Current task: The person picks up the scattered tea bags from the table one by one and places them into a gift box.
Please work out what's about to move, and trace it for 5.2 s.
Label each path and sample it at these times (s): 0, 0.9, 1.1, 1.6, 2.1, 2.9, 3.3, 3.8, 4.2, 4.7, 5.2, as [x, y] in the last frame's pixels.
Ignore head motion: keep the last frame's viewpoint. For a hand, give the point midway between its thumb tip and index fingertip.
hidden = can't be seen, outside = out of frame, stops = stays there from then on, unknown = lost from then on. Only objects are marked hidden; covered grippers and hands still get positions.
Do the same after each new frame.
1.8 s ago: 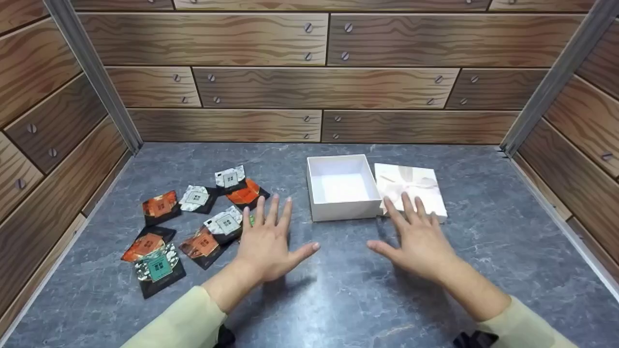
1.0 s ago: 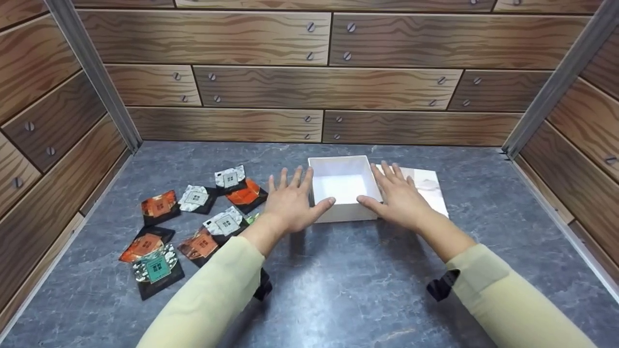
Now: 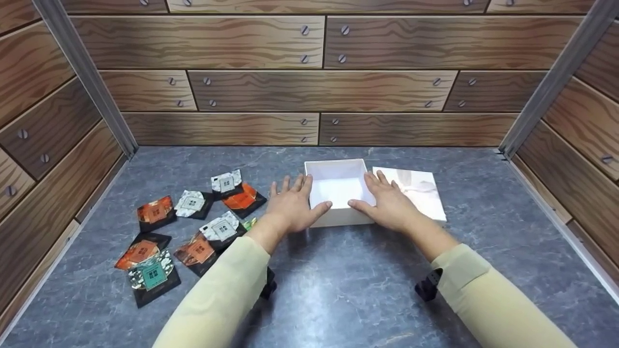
white open gift box: [339, 192] [336, 203] [335, 210] [337, 221] [338, 228] stops
right hand: [367, 192] [364, 205] [364, 210] [368, 222] stops

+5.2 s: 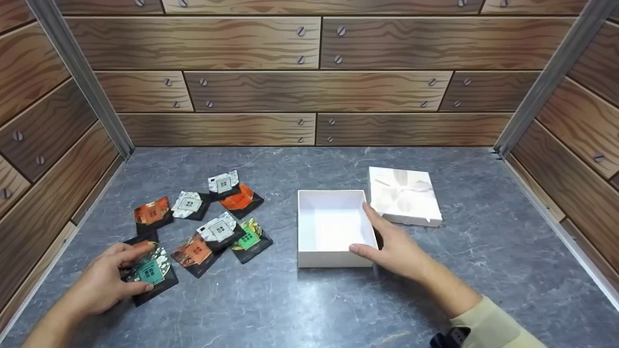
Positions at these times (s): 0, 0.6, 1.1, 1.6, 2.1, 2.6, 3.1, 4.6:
teal floral tea bag: [151, 275] [153, 270] [162, 248] [200, 214] [276, 189] [318, 197] [340, 209] [346, 220]
left hand: [169, 269] [170, 263] [172, 245] [208, 209] [282, 185] [326, 196] [347, 206] [348, 226]

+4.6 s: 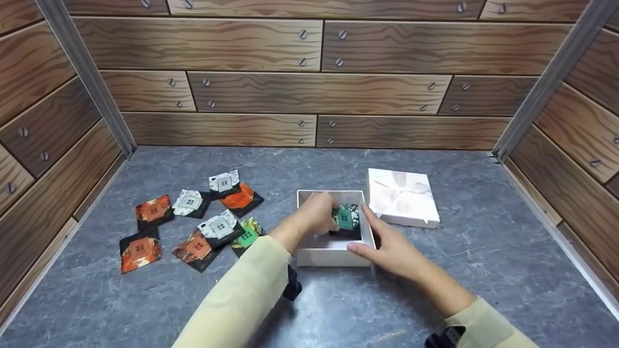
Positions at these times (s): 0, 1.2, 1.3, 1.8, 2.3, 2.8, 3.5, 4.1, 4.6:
left hand: [347, 226] [338, 202] [327, 196] [242, 182] [159, 204] [144, 239] [152, 250] stops

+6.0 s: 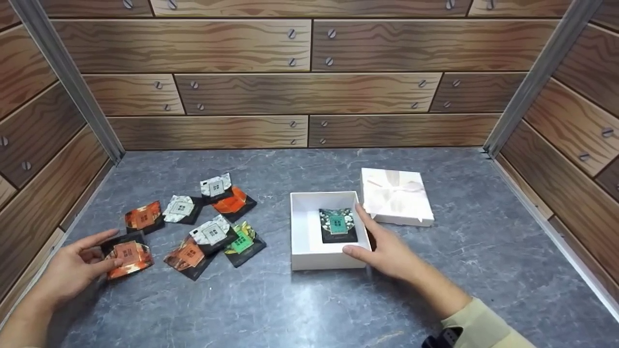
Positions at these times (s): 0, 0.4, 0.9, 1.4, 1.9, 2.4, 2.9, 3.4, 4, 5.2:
orange and black tea bag: [127, 255] [125, 253] [139, 233] [221, 189] [300, 186] [326, 204] [335, 218] [339, 223] stops
left hand: [136, 248] [133, 249] [144, 230] [226, 193] [305, 188] [333, 204] [342, 214] [344, 218] [340, 221] [249, 181]

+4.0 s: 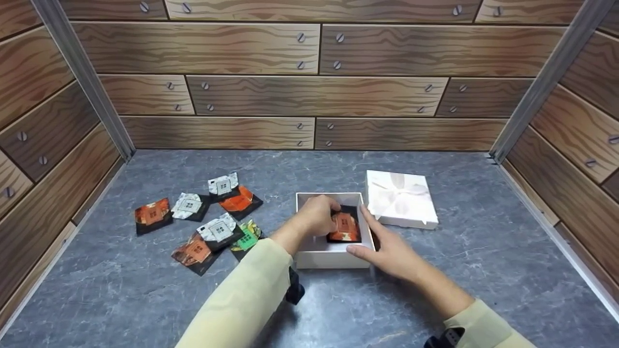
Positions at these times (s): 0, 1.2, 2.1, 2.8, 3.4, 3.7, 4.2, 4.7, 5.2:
left hand: [345, 222] [256, 179] [162, 193] [161, 211] [166, 218] stops

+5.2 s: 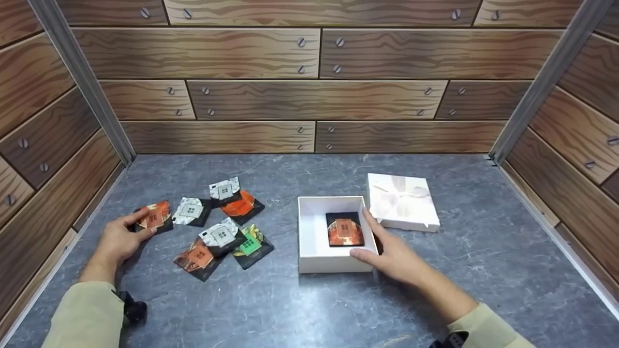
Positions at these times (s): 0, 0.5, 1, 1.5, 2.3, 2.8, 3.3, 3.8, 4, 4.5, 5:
red-orange and black tea bag: [154, 217] [147, 214] [177, 186] [251, 180] [334, 210] [342, 221] [345, 225] stops
left hand: [165, 222] [156, 211] [183, 184] [254, 185] [339, 212] [350, 221] [352, 227] [353, 228] [352, 230] [351, 222] [310, 186]

